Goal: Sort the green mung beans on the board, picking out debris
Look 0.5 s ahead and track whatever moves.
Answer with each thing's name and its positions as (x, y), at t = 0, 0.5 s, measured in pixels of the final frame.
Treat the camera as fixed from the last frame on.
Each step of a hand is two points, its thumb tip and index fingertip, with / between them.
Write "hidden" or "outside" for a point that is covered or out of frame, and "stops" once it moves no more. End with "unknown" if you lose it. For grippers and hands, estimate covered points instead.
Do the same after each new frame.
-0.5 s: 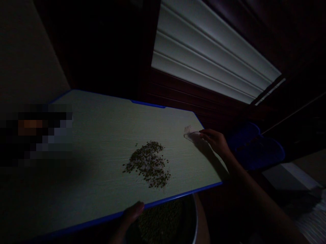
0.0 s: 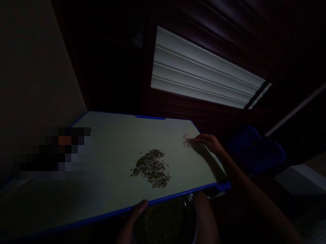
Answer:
small clear plastic cup: (187, 141) (188, 132)
metal bowl of green mung beans: (166, 220) (159, 219)
left hand: (146, 203)/(146, 202) (135, 204)/(137, 203)
right hand: (196, 139)/(195, 134) (191, 132)/(191, 128)

